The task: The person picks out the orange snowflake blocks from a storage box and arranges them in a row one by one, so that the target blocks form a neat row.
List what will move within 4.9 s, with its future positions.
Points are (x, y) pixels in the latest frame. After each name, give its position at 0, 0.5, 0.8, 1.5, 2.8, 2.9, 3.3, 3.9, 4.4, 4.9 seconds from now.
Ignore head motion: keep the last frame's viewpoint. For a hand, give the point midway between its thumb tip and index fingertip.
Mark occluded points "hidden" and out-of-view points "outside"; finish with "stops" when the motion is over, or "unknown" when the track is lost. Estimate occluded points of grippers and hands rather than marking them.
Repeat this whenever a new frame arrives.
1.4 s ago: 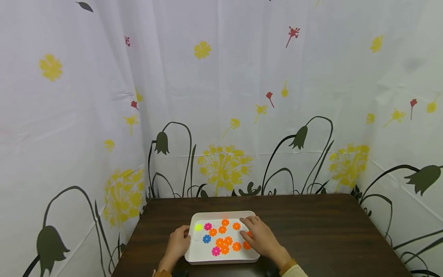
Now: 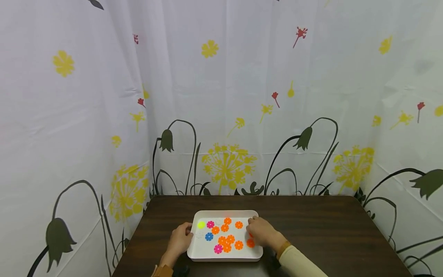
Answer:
orange snowflake block: hidden (251, 237) (249, 229) (276, 222) (276, 228) stops
right hand: (243, 235) (243, 234) (240, 230) (264, 221) (265, 227) (264, 227) (263, 226) (262, 223) (252, 220) (240, 226)

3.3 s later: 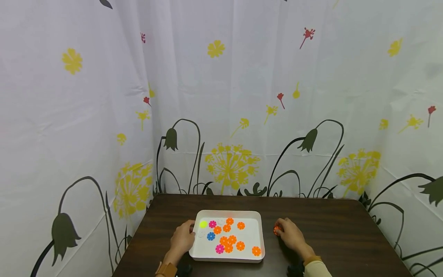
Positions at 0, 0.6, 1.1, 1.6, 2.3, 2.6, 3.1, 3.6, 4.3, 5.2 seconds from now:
orange snowflake block: (257, 251) (257, 251) (257, 251) (257, 251) (257, 251) (256, 251) (254, 251) (255, 251) (256, 251) (256, 232)
right hand: (266, 227) (264, 224) (254, 221) (242, 226) (237, 239) (238, 244) (241, 249) (244, 249) (247, 251) (244, 232)

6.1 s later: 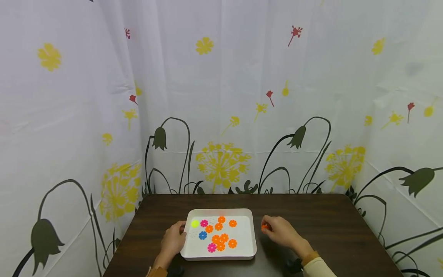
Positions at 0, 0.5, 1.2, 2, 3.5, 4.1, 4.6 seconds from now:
orange snowflake block: (265, 227) (273, 224) (282, 223) (279, 226) (279, 228) hidden hidden
right hand: (253, 226) (263, 223) (270, 222) (268, 225) (267, 218) (253, 213) (240, 219)

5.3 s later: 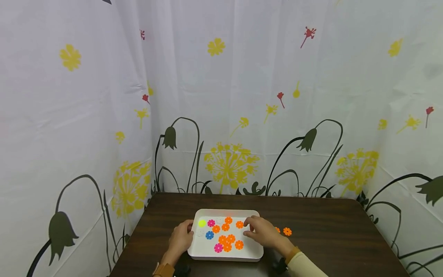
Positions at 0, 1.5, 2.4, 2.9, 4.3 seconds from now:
orange snowflake block: (239, 245) (239, 245) (240, 244) (239, 243) (272, 219)
right hand: (235, 229) (229, 244) (230, 245) (228, 246) (258, 218)

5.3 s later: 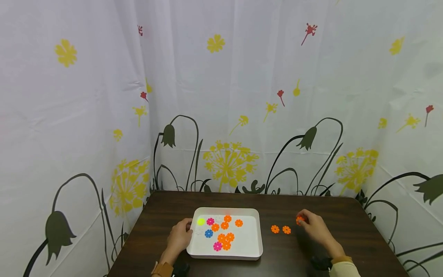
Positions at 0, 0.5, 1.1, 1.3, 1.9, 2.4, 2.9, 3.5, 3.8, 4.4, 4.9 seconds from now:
orange snowflake block: (300, 220) (300, 226) (299, 230) stops
right hand: (287, 218) (287, 223) (286, 227) (286, 227) (286, 226) (286, 226) (286, 219) (268, 216) (259, 214) (246, 210) (233, 211)

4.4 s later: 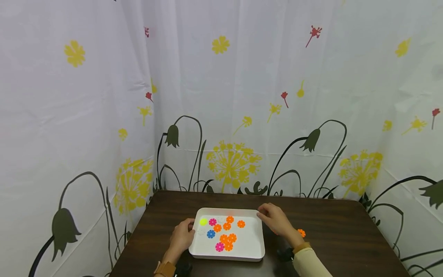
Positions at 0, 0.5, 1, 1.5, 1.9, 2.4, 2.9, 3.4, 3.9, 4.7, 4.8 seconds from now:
orange snowflake block: (233, 238) (233, 238) (233, 238) (233, 238) (232, 238) (232, 237) (234, 237) (236, 230) (241, 223) (265, 216) (267, 217)
right hand: (248, 211) (236, 212) (228, 216) (222, 226) (222, 234) (223, 237) (224, 237) (224, 231) (230, 224) (252, 215) (254, 215)

